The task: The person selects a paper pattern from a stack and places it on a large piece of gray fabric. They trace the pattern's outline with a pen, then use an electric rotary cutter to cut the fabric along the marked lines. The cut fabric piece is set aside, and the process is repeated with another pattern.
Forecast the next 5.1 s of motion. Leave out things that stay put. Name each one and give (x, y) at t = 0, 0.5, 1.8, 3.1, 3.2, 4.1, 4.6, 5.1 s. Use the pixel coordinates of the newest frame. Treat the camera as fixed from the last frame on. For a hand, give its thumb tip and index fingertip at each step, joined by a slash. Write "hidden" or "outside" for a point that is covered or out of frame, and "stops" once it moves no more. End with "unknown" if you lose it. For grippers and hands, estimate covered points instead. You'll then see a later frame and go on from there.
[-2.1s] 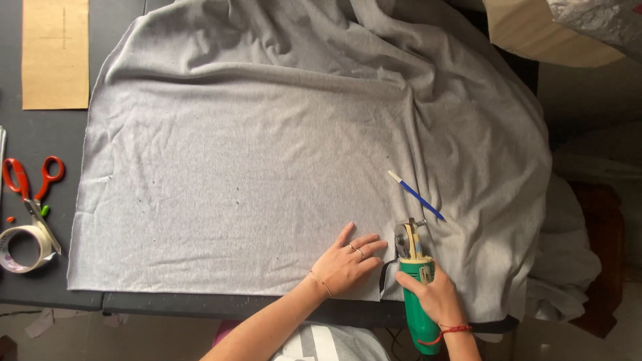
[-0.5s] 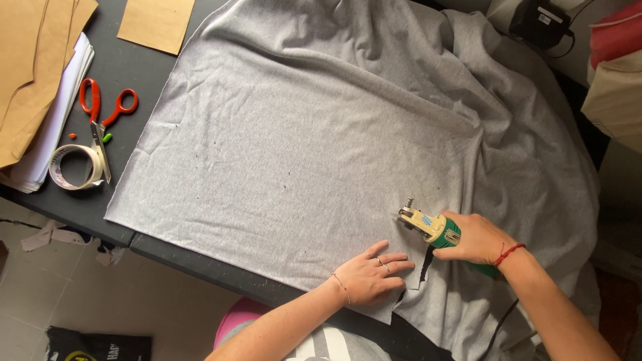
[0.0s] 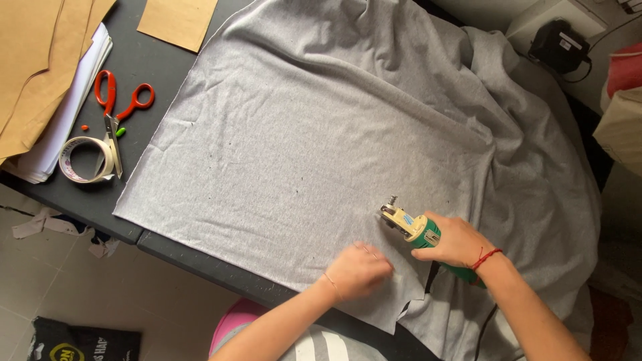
green electric rotary cutter: (429, 235) (402, 236) (462, 300) (419, 213) (414, 208) (376, 189) (336, 173) (289, 156)
left hand: (381, 276)/(386, 273) (344, 217)/(352, 210) (358, 245)/(368, 243) (339, 225)/(356, 215) (339, 225)/(355, 215) (338, 226)/(348, 219) (344, 235)/(354, 217) (343, 237)/(354, 219)
right hand: (413, 256)/(425, 236) (374, 239)/(396, 223) (445, 307)/(458, 289) (404, 237)/(413, 208) (400, 233)/(409, 202) (363, 216)/(372, 188) (324, 195)/(333, 179) (278, 175)/(291, 161)

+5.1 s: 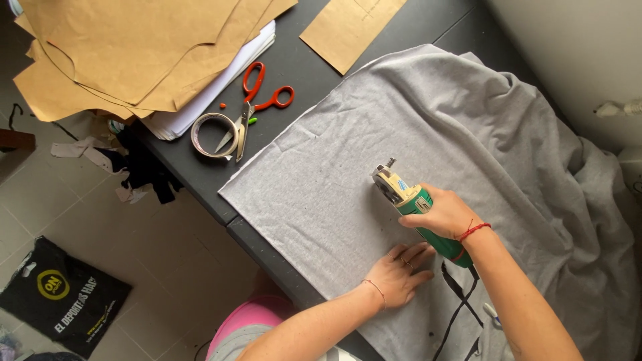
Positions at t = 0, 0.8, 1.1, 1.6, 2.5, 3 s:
green electric rotary cutter: (418, 208) (361, 141) (345, 121) (341, 143) (184, 246) (171, 231)
left hand: (415, 290)/(429, 276) (410, 286)/(426, 283) (423, 288)/(434, 284) (300, 238)/(312, 237) (199, 171)/(188, 178) (205, 173)/(192, 175)
right hand: (404, 222)/(415, 212) (347, 155)/(360, 149) (331, 136)/(344, 129) (322, 155)/(340, 136) (165, 241)/(188, 254) (164, 210)/(183, 238)

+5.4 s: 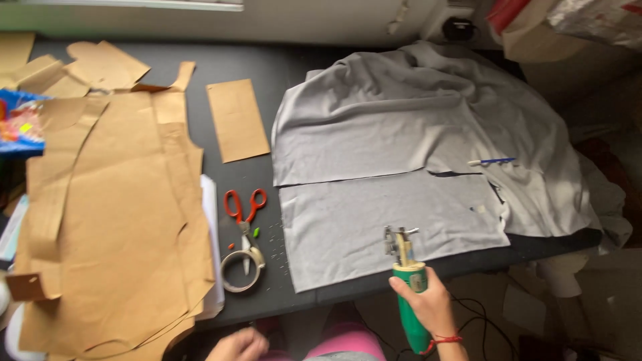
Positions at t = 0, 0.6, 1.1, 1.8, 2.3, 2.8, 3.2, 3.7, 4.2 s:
green electric rotary cutter: (410, 284) (585, 215) (549, 179) stops
cut gray fabric piece: (386, 223) (422, 212) (411, 209) (388, 222) (426, 189) (384, 193) (357, 209) (347, 175) (204, 31)
left hand: (265, 342)/(261, 352) (286, 239)/(275, 246) (282, 225)/(259, 228) (278, 215)/(264, 212) (298, 234)/(301, 232) (312, 251)/(307, 236) (296, 236)/(290, 238) (324, 193)/(320, 182) (156, 78)/(134, 76)
right hand: (395, 281)/(408, 280) (517, 240)/(537, 239) (479, 201)/(481, 197) (440, 191)/(453, 179) (534, 198)/(542, 191) (420, 201)/(422, 212) (378, 226)/(368, 230) unknown

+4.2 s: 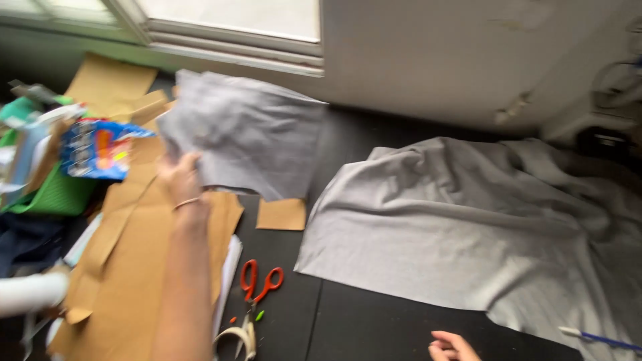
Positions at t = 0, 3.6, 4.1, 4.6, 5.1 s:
blue pen with white cap: (602, 339) outside (581, 237) (592, 213) (629, 214)
large gray fabric: (471, 231) (491, 256) (493, 254) (467, 253) (457, 248)
cut gray fabric piece: (246, 135) (267, 144) stops
left hand: (204, 159)/(187, 153) (297, 326)/(295, 327) (341, 207)/(335, 195) (348, 149)/(334, 154) (345, 143)/(333, 148)
right hand: (451, 351)/(449, 339) outside (591, 251)/(584, 243) (603, 223)/(613, 223) outside

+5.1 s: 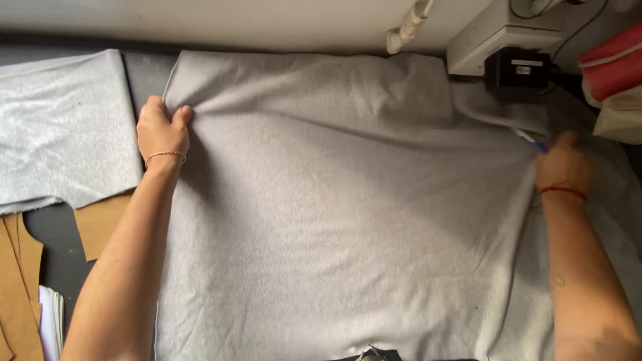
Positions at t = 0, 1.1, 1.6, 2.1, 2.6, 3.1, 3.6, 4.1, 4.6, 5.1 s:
blue pen with white cap: (534, 142) outside outside outside outside outside outside outside (376, 324) outside
large gray fabric: (366, 206) (309, 195) stops
long brown paper pattern: hidden hidden outside outside outside outside outside outside (318, 348) (317, 306)
bunch of brown paper patterns: (15, 291) (15, 291) outside outside outside outside outside outside outside outside
left hand: (185, 106)/(167, 117) outside outside outside outside outside outside outside outside (195, 345)/(179, 318)
right hand: (549, 153)/(564, 147) outside outside outside outside outside outside outside (375, 347)/(365, 335) outside

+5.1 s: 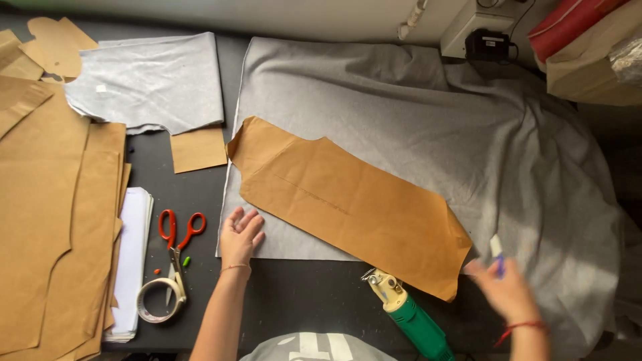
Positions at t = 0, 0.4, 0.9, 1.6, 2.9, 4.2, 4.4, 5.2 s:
blue pen with white cap: (499, 258) (499, 243) (476, 237) (481, 242) (458, 266) (454, 241) (454, 242) (444, 241)
long brown paper pattern: (346, 203) (361, 185) (347, 200) (356, 202) (365, 153) (369, 201) (372, 201) (364, 202)
left hand: (259, 217)/(243, 209) (271, 192)/(258, 190) (258, 230)/(253, 235) (252, 234)/(246, 251) (341, 224)/(350, 188) (239, 178)/(232, 170) (237, 182)/(247, 163) (274, 209)/(273, 191)
right hand: (471, 264)/(492, 278) (475, 246)/(508, 236) (458, 245)/(472, 237) (465, 244)/(475, 244) (439, 269)/(455, 295) (437, 246)/(458, 252) (438, 248)/(457, 256) (431, 249)/(446, 256)

